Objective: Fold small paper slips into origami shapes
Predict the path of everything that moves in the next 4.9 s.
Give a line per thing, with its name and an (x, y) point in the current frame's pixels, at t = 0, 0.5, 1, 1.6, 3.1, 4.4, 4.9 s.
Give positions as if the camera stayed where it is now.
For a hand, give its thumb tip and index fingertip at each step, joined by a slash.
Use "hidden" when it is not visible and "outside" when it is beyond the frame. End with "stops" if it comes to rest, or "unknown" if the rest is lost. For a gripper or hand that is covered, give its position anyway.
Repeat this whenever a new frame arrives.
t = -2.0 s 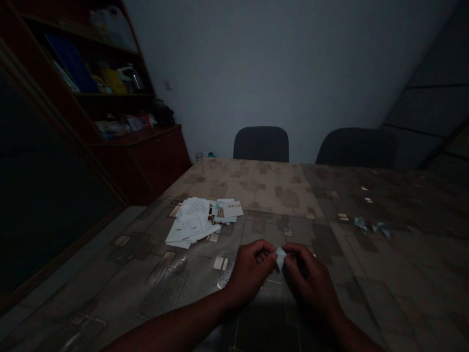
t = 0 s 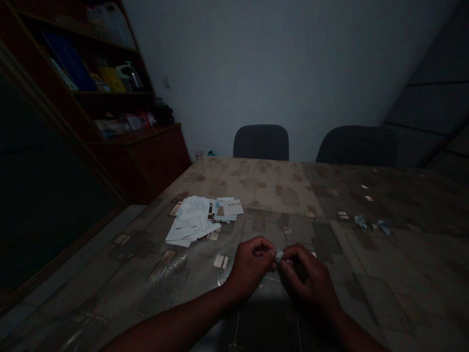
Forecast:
right hand: (285, 262)/(284, 266) (282, 259)/(284, 260) (284, 255)/(286, 252) (284, 255)/(283, 264) (287, 255)/(285, 254) (286, 254)/(286, 250) (285, 260)/(285, 255)

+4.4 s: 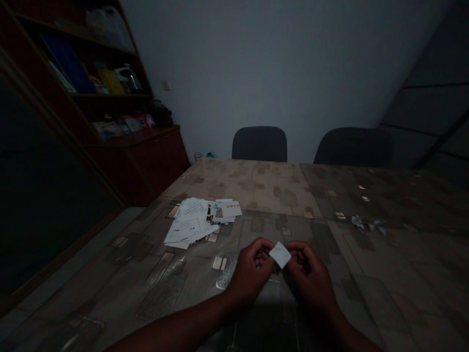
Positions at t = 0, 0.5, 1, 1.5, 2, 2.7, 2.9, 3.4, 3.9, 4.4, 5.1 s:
small folded white paper slip: (280, 255) (278, 258) (277, 261) (281, 263) (284, 263) (282, 272) (282, 272) (280, 270) (281, 263) (278, 266) (279, 268)
right hand: (284, 255)/(284, 252) (283, 262)/(283, 256) (284, 265)/(281, 261) (285, 262)/(282, 261) (286, 259)/(286, 263) (285, 260)/(284, 261) (284, 260)/(283, 262) (285, 258)/(283, 265) (290, 253)/(281, 258) (286, 256)/(280, 258) (283, 261)/(285, 261)

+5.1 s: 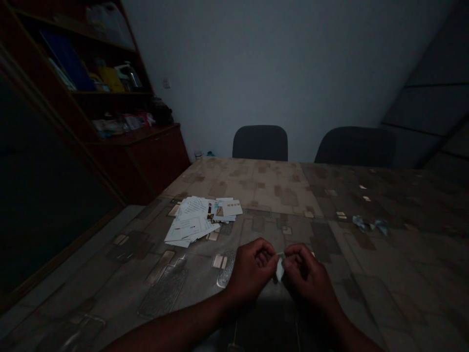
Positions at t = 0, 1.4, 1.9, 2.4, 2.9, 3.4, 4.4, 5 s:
left hand: (276, 258)/(274, 261) (282, 254)/(275, 257) (283, 255)/(274, 256) (284, 261)/(277, 258) (282, 255)/(277, 260) (281, 251)/(276, 260) (280, 252)/(277, 261) (283, 249)/(276, 260)
right hand: (283, 260)/(285, 260) (289, 250)/(279, 254) (282, 254)/(280, 256) stops

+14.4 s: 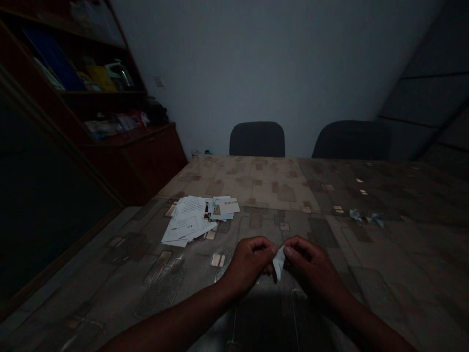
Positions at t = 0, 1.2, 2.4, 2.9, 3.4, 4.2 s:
small folded white paper slip: (278, 262) (279, 268) (278, 269) (275, 260) (282, 245) (278, 249)
left hand: (283, 247)/(277, 259) (284, 255)/(278, 261) (284, 260)/(276, 263) (272, 255)/(272, 252) (270, 246)/(272, 244) (275, 247)/(272, 247)
right hand: (283, 250)/(283, 255) (283, 252)/(282, 256) (284, 253)/(283, 256) (282, 253)/(286, 259) (282, 245)/(288, 254) (275, 256)/(284, 266)

